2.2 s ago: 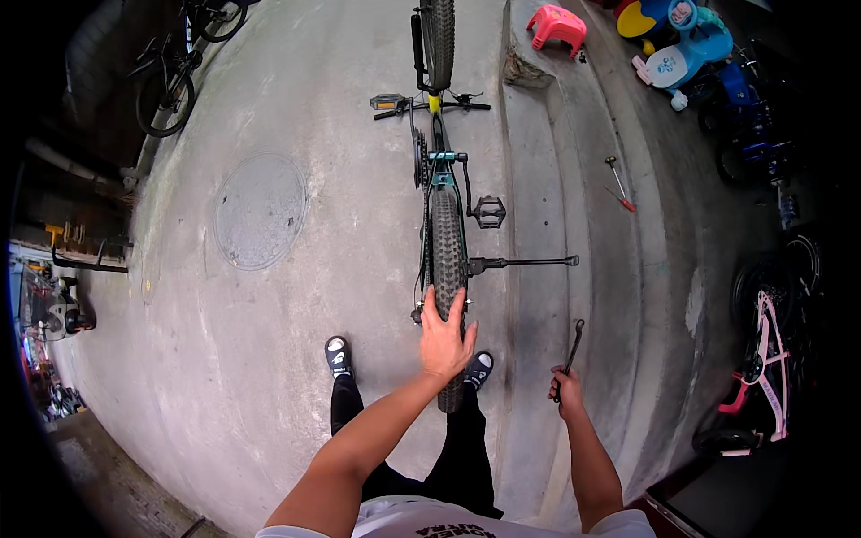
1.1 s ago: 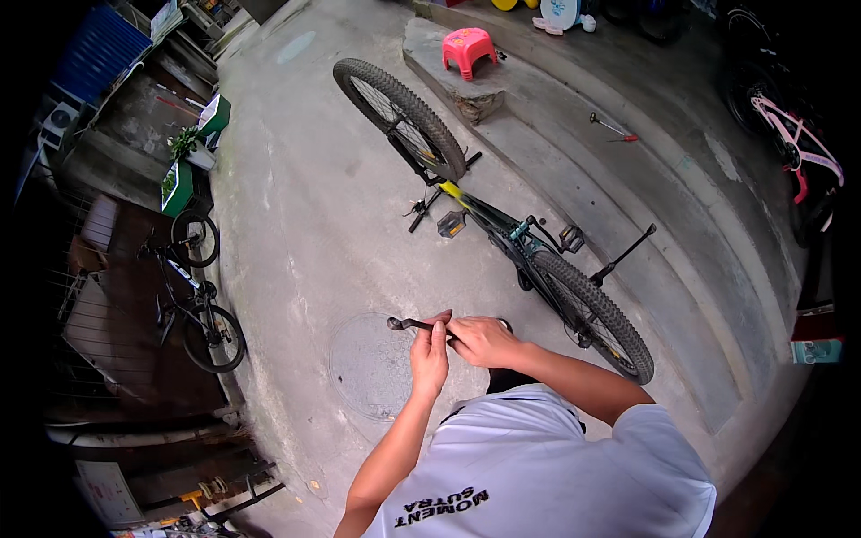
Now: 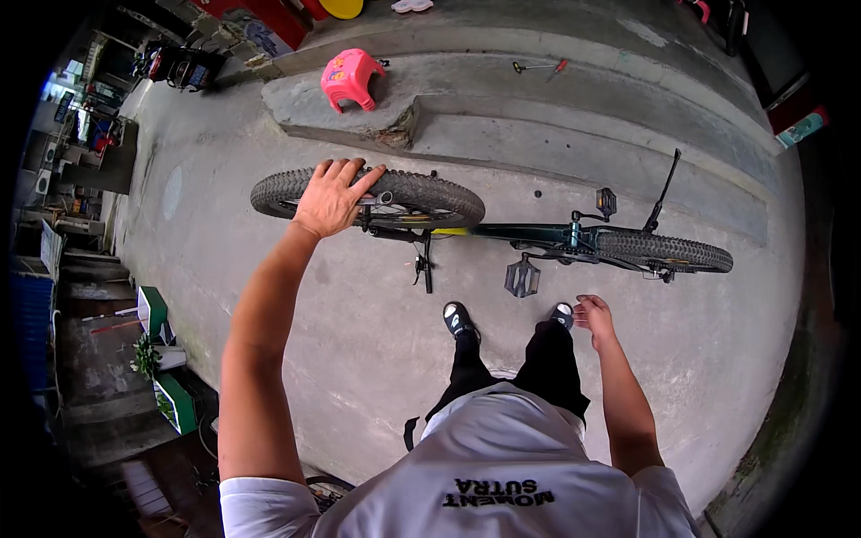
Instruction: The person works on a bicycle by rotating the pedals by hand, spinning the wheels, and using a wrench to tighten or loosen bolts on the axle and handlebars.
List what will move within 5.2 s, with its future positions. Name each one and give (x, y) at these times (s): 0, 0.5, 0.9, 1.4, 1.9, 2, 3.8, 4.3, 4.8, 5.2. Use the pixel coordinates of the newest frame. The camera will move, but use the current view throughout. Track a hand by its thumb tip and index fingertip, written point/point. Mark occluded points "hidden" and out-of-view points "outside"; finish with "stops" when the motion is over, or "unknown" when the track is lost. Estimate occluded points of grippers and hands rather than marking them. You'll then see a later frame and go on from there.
dark metal ring wrench: (369, 200) (351, 184) (324, 190) (275, 202) (268, 195) (271, 197) hidden (273, 202) (288, 197) (303, 192)
green and yellow mountain bike: (525, 235) (543, 240) (532, 235) (526, 246) (529, 235) (532, 237) (526, 249) (548, 243) (520, 253) (537, 242)
left hand: (358, 197)/(380, 165) (364, 168)/(365, 160) (333, 168)/(330, 165) (282, 179)/(283, 172) (273, 175)/(274, 161) (275, 175)/(276, 162) unknown
right hand: (583, 298)/(577, 299) (514, 279)/(515, 278) (534, 290)/(537, 294) (592, 295)/(597, 298) (525, 291)/(523, 298) (567, 298)/(566, 301) (525, 287)/(518, 289) (537, 287)/(535, 290) (559, 297)/(553, 301) (556, 280)/(552, 284)

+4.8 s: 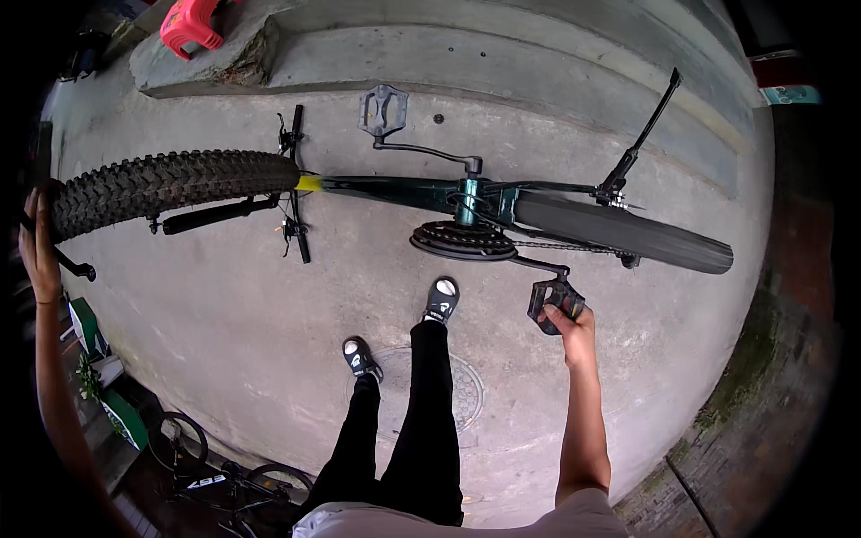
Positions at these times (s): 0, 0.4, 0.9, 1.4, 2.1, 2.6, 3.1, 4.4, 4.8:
dark metal ring wrench: (63, 216) (61, 212) (54, 232) (68, 189) (71, 163) (62, 152) (64, 152) (48, 178) (69, 142)
green and yellow mountain bike: (430, 195) (450, 184) (419, 197) (450, 180) (451, 177) (443, 176) (445, 175) (435, 179) (476, 179)
right hand: (465, 293)/(456, 298) (464, 258)/(458, 263) (471, 305)/(455, 303) (557, 300)/(555, 304) (556, 305)/(566, 305) (555, 316)/(587, 294) (555, 316)/(585, 296) (380, 293)/(406, 273) (438, 268)/(455, 259)

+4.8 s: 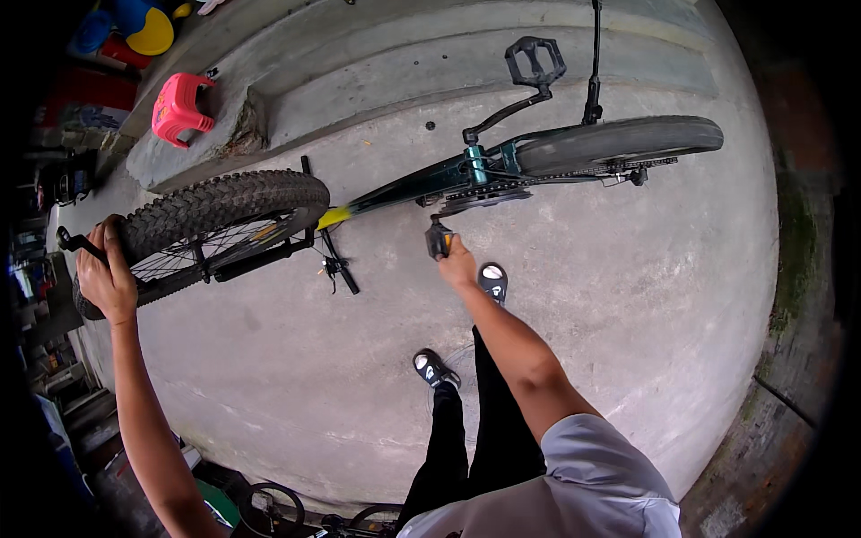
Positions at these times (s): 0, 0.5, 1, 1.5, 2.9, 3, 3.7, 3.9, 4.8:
dark metal ring wrench: (91, 247) (99, 242) (111, 228) (291, 393) (430, 348) (429, 354) (468, 376) (472, 375) (531, 349)
green and yellow mountain bike: (441, 176) (452, 171) (419, 181) (394, 176) (394, 176) (394, 176) (403, 155) (404, 155) (406, 191)
left hand: (98, 246)/(101, 228) (105, 241)/(106, 225) (117, 227)/(118, 226) (292, 386)/(294, 374) (354, 312)/(324, 310) (352, 309)/(321, 308) (346, 298)/(339, 298) (345, 297)/(337, 297) (398, 484)/(390, 484)
right hand: (442, 258)/(453, 244) (468, 246)/(477, 241) (660, 331)/(656, 331) (569, 439)/(570, 435) (418, 339)/(424, 350) (417, 347)/(424, 356) (457, 415)/(463, 408) (461, 416)/(466, 407) (511, 352)/(522, 347)

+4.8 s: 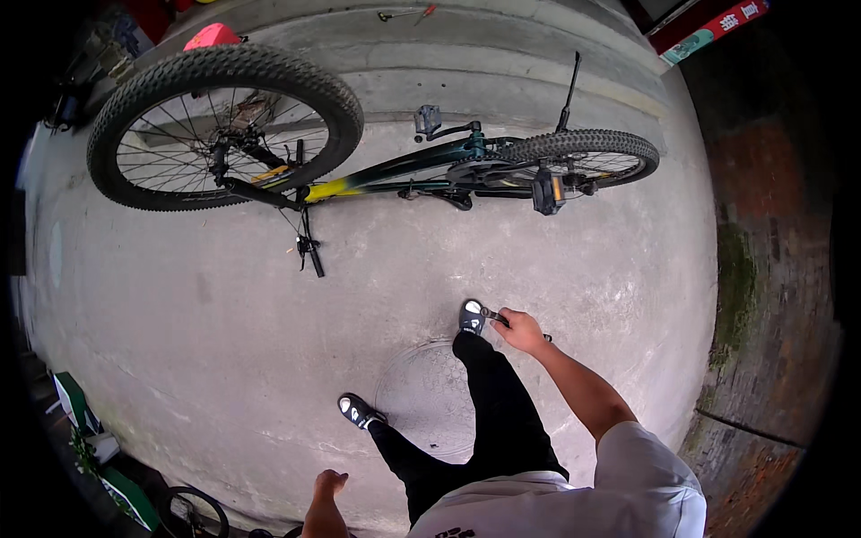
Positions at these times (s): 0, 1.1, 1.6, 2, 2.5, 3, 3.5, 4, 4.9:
dark metal ring wrench: (511, 324) (690, 301) (708, 253) (695, 136) (675, 76) (566, 6) outside (451, 32) (362, 54)
green and yellow mountain bike: (424, 159) (424, 159) (436, 183) (442, 184) (463, 177) (449, 182) (454, 188) (440, 199) (469, 193)
left hand: (346, 476)/(336, 476) (604, 178)/(596, 168) (564, 156)/(543, 157) (585, 161)/(574, 167) (629, 176)/(631, 196) (633, 145)/(632, 156) (573, 97)/(571, 117) (594, 133)/(598, 139) (527, 99)/(543, 111)
right hand: (493, 323)/(502, 323) (678, 296)/(678, 302) (700, 255)/(701, 260) (686, 135)/(688, 137) (668, 79)/(670, 81) (561, 9)/(563, 10) outside (458, 32)/(455, 33) (344, 53)/(353, 54)

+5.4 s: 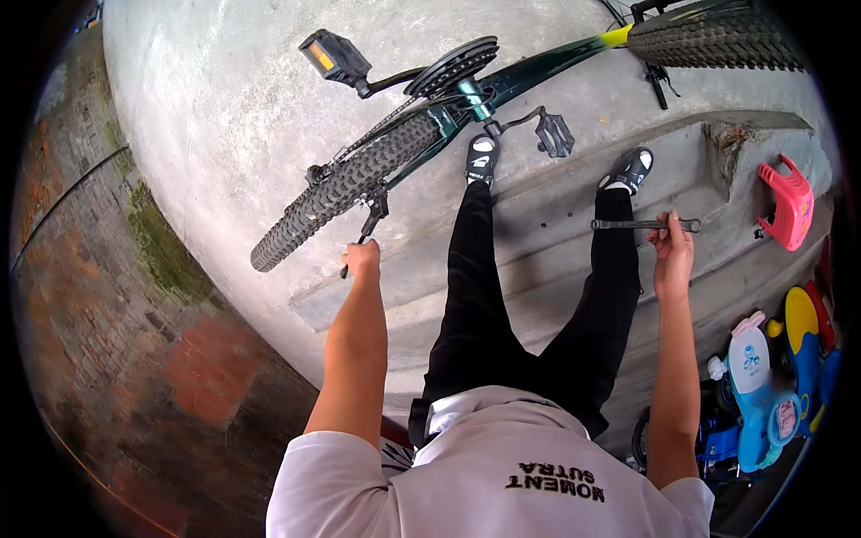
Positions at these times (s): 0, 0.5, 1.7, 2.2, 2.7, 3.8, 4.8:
dark metal ring wrench: (646, 225) (638, 216) (689, 248) stops
green and yellow mountain bike: (484, 94) (501, 87) (470, 63) (478, 82) (499, 84) (513, 75) (554, 79)
left hand: (373, 241)/(356, 247) (423, 244)/(417, 234) (445, 180)/(427, 188) (415, 231)/(397, 240) (493, 160)/(479, 169) (596, 124)/(580, 123) (562, 142)/(549, 144)
right hand: (674, 215)/(664, 221) (648, 211)/(636, 213) (673, 217)/(679, 211) (606, 163)/(601, 158) (629, 201)/(621, 196) (665, 170)/(658, 169) (666, 154)/(672, 148)

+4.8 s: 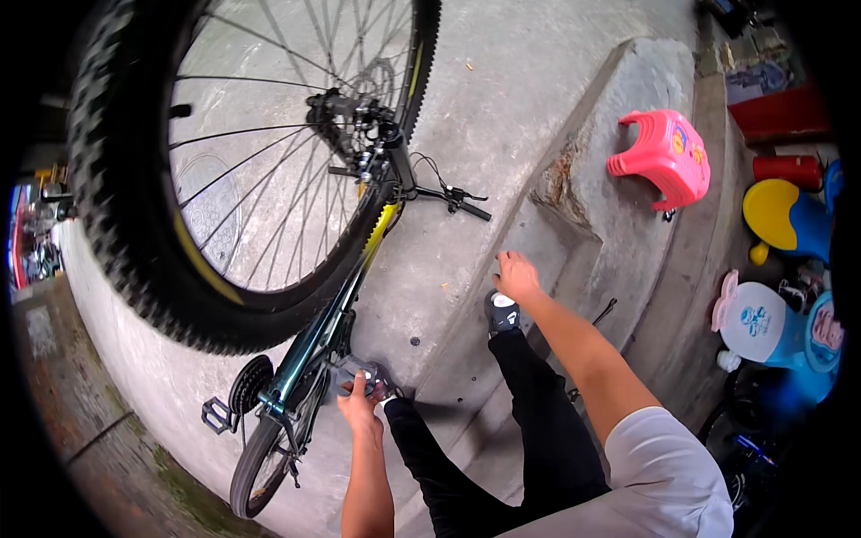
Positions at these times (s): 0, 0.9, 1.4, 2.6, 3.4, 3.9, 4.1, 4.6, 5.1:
dark metal ring wrench: (603, 313) (603, 313) (603, 313) (603, 313) (601, 332) (617, 303) (629, 265) (634, 174) (564, 101)
green and yellow mountain bike: (316, 336) (352, 265) (348, 266) (327, 308) (327, 308) (327, 308) (327, 308) (348, 247) (345, 325)
left hand: (360, 373)/(356, 379) (344, 390)/(335, 391) (345, 388)/(338, 393) (342, 429)/(334, 437) (389, 443)/(383, 445) (484, 415)/(472, 390) (209, 304)/(117, 189) (178, 114)/(135, 60) (303, 381)/(260, 359)
right hand: (498, 275)/(501, 262) (483, 206)/(483, 203) (484, 208)/(484, 202) (556, 386)/(559, 382) (590, 336)/(599, 341) (609, 315)/(612, 317) (620, 278)/(629, 289) (611, 182)/(620, 214) (538, 131)/(554, 166)

